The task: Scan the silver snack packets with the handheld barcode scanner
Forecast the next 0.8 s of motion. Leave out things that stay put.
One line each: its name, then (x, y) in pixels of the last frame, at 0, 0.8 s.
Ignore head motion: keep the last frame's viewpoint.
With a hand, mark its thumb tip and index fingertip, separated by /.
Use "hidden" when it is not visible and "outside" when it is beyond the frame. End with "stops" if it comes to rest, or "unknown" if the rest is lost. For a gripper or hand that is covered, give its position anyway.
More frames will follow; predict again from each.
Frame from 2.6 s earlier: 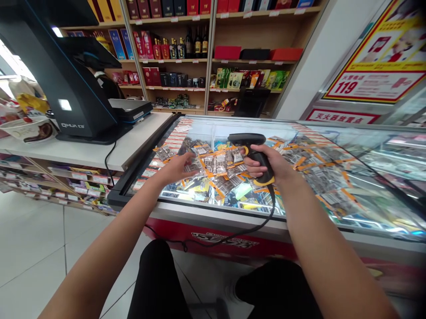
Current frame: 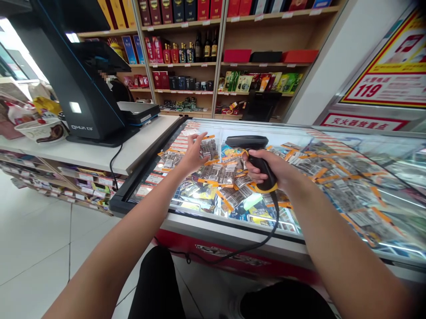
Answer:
black and yellow barcode scanner: (256, 157) (264, 152)
silver and orange snack packet: (209, 148) (216, 165)
left hand: (206, 157)/(208, 134) (220, 175)/(216, 161)
right hand: (246, 154)/(247, 160) (254, 144)/(258, 150)

